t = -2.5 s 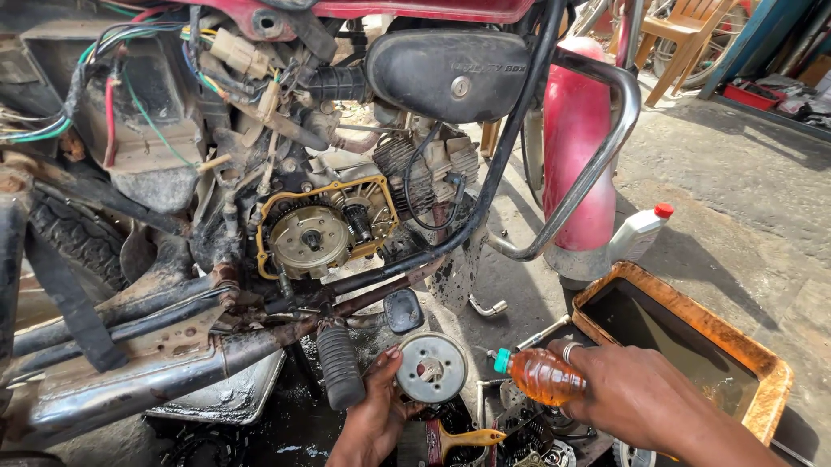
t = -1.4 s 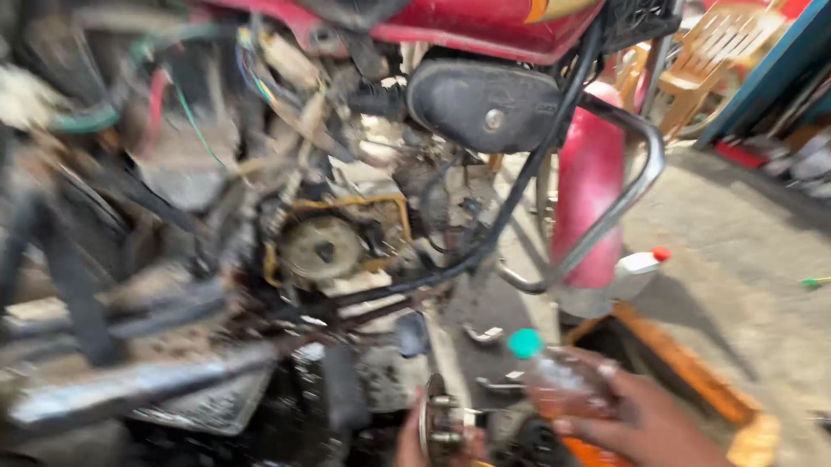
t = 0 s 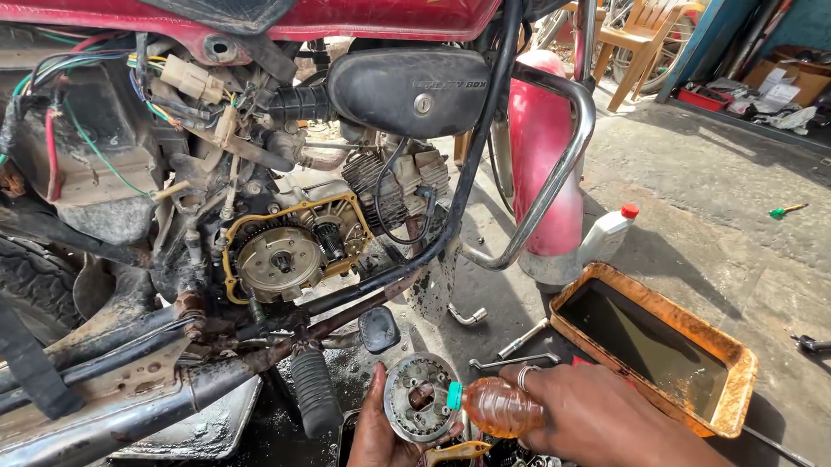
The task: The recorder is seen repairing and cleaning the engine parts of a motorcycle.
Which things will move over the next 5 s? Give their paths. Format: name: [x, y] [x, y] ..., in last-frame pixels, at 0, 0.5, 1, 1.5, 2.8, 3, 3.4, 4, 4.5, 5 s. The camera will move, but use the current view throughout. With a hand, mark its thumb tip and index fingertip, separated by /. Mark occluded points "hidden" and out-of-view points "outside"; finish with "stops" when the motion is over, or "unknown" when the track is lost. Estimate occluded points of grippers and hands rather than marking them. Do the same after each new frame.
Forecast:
round metal clutch pressure plate: [422, 397] [428, 391] [425, 400] [417, 405] [405, 375] [398, 375] [424, 395] [427, 397] [416, 389] [408, 389]
clear plastic bottle of orange liquid with green cap: [506, 407] [514, 398] [511, 402] [518, 396] [522, 392] [515, 405] [503, 406] [496, 409] [506, 387] [514, 385]
left hand: [376, 359]/[427, 363] [396, 377]/[414, 377] [408, 381]/[413, 375] [388, 374]/[403, 374] [368, 361]/[392, 359] [384, 374]/[394, 361] [392, 380]/[402, 376] [416, 399]/[415, 379] [393, 380]/[404, 370] [398, 388]/[393, 372]
right hand: [536, 435]/[510, 380] [542, 434]/[524, 389] [547, 432]/[526, 382] [547, 425]/[527, 382] [547, 426]/[544, 385] [545, 434]/[540, 399] [532, 440]/[516, 396] [527, 442]/[513, 400] [514, 423]/[500, 360] [515, 414]/[507, 344]

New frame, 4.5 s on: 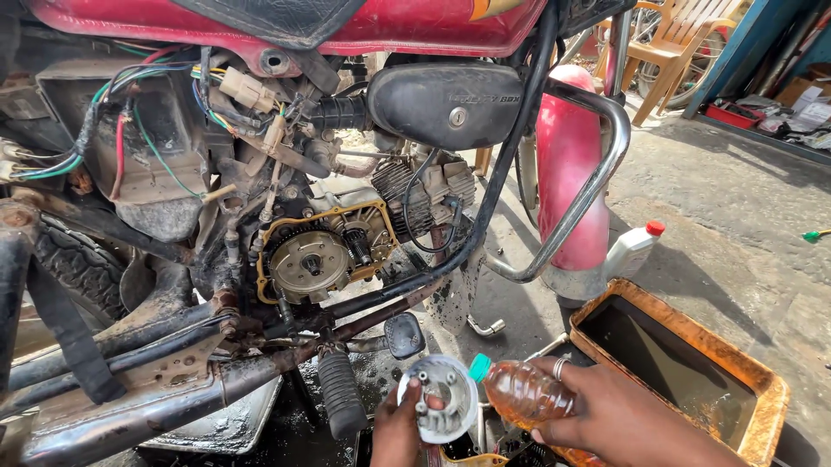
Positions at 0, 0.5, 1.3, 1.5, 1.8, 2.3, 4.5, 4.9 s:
clear plastic bottle of orange liquid with green cap: [535, 402] [542, 400] [548, 399] [548, 399] [538, 413] hidden [514, 411] [523, 412]
left hand: [416, 387]/[426, 378] [419, 396]/[414, 379] [421, 398]/[413, 364] [422, 415]/[417, 362] [410, 396]/[406, 385] [418, 394]/[424, 377] [429, 413]/[431, 379] [423, 399]/[422, 388]
right hand: [544, 440]/[529, 374] [545, 431]/[536, 359] [549, 431]/[539, 359] [543, 431]/[534, 359] [558, 434]/[536, 383] unknown

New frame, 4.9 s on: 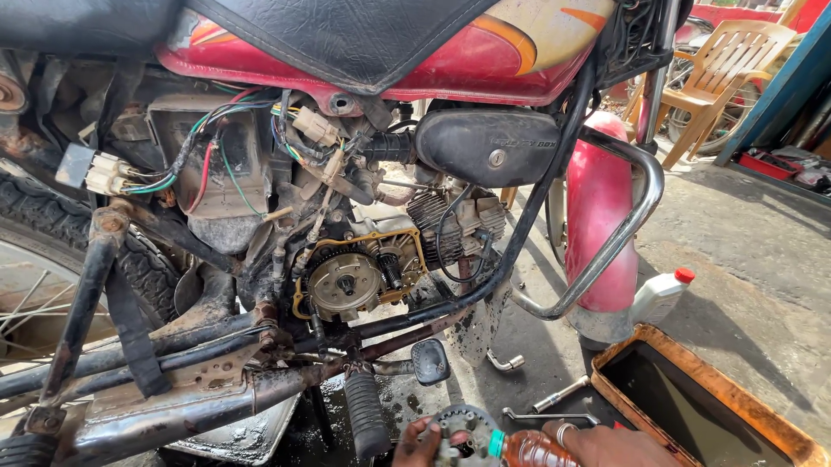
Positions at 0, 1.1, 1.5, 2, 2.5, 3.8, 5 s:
round metal clutch pressure plate: [464, 436] [463, 420] [468, 415] [454, 421] [440, 414] [440, 421] [449, 431]
clear plastic bottle of orange liquid with green cap: [543, 454] [542, 452] [551, 443] [557, 448] [545, 464] [555, 463] [560, 457]
left hand: [438, 431]/[437, 419] [437, 412]/[440, 403] [457, 418]/[457, 395] [458, 437]/[423, 386] [420, 411]/[414, 410] [426, 422]/[412, 403] [431, 426]/[425, 401]
right hand: [561, 458]/[552, 431] [561, 459]/[553, 425] [571, 455]/[552, 413] outside/[556, 410] outside/[557, 441] outside/[572, 451] outside/[586, 453]

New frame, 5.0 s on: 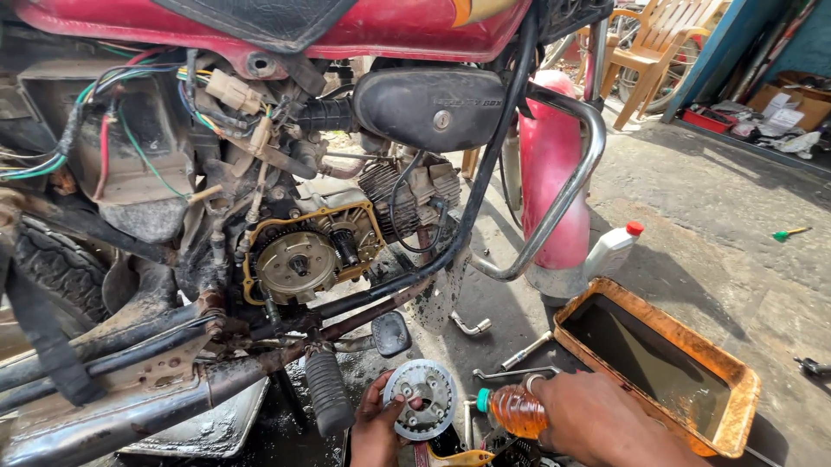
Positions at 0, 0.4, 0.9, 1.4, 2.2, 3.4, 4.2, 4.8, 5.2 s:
round metal clutch pressure plate: [419, 400] [438, 412] [444, 418] [414, 400] [436, 412] [433, 403] [422, 395] [427, 390] [436, 392]
clear plastic bottle of orange liquid with green cap: [522, 411] [510, 408] [509, 405] [510, 421] [512, 399] [498, 390] [508, 388] [509, 386] [516, 384]
left hand: [401, 397]/[394, 374] [424, 412]/[419, 388] [433, 417]/[427, 390] [394, 399]/[387, 376] [412, 388]/[444, 394] [426, 393]/[428, 379] [407, 378]/[410, 377] [393, 373]/[416, 371] [412, 386]/[421, 371]
right hand: [549, 437]/[546, 405] [541, 431]/[533, 397] [541, 419]/[534, 396] [541, 432]/[537, 416] [537, 431]/[524, 383] [527, 407]/[519, 387] [538, 405]/[532, 382] [540, 409]/[535, 379] [547, 408]/[541, 381]

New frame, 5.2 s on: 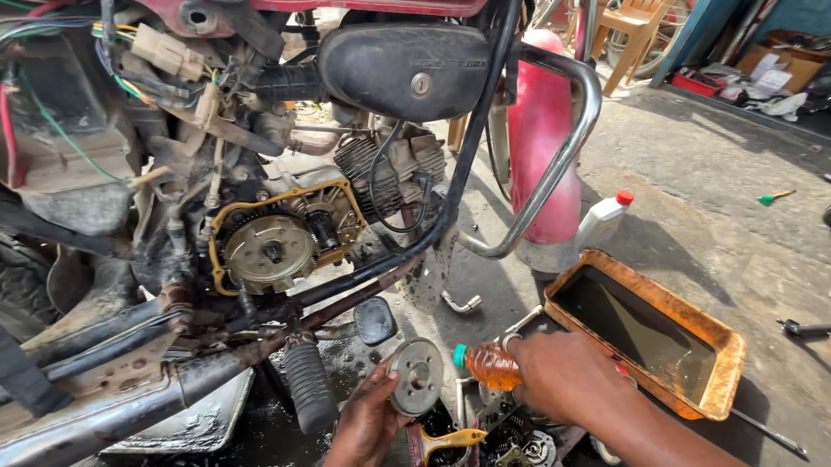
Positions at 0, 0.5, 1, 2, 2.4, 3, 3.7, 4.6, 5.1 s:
round metal clutch pressure plate: [415, 376] [411, 376] [413, 378] [402, 383] [373, 394] [403, 410] [399, 410] [385, 394] [402, 405]
clear plastic bottle of orange liquid with green cap: [496, 366] [474, 380] [466, 394] [488, 375] [476, 374] [466, 386] [455, 403] [473, 407] [479, 375]
left hand: [390, 372]/[400, 355] [384, 369]/[394, 365] [372, 375]/[380, 360] [363, 376]/[371, 359] [362, 394]/[380, 377] [374, 374]/[423, 372] [373, 374]/[416, 368] [357, 359]/[396, 361] [381, 364]/[416, 367]
right hand: [529, 389]/[522, 361] [509, 400]/[496, 371] [504, 411]/[488, 382] [514, 398]/[507, 365] [491, 406]/[484, 353] [497, 411]/[478, 372] [487, 431]/[472, 384] [505, 424]/[497, 399] [511, 398]/[500, 366]

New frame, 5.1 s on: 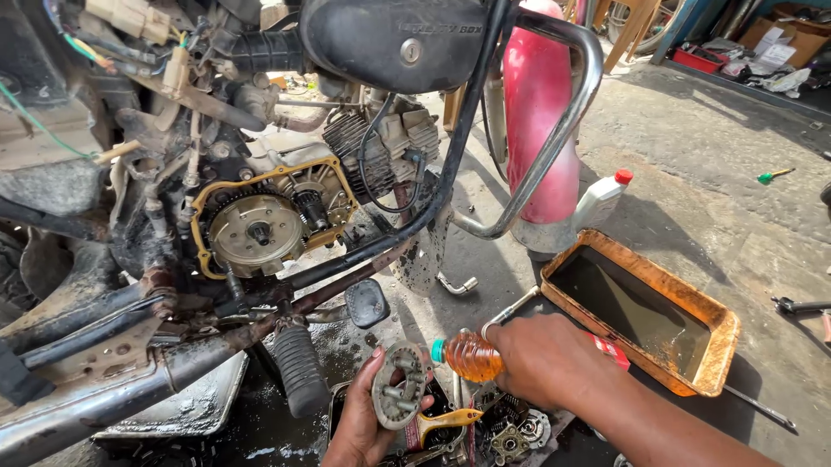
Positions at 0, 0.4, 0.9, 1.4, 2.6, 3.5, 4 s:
round metal clutch pressure plate: [399, 387] [388, 383] [412, 365] [425, 368] [460, 344] [440, 376] [506, 376]
clear plastic bottle of orange liquid with green cap: [476, 357] [479, 376] [486, 359] [484, 353] [605, 275] [592, 266] [604, 253]
left hand: [377, 346]/[413, 349] [358, 343]/[405, 347] [387, 372]/[392, 353] [407, 366]/[411, 364] [453, 359]/[452, 344] [436, 392]/[429, 388] [492, 404]/[492, 393]
right hand: [509, 379]/[498, 348] [513, 391]/[507, 365] [514, 384]/[511, 350] [513, 374]/[510, 343] [589, 276]/[593, 224] [577, 267]/[574, 228] [591, 256]/[594, 213]

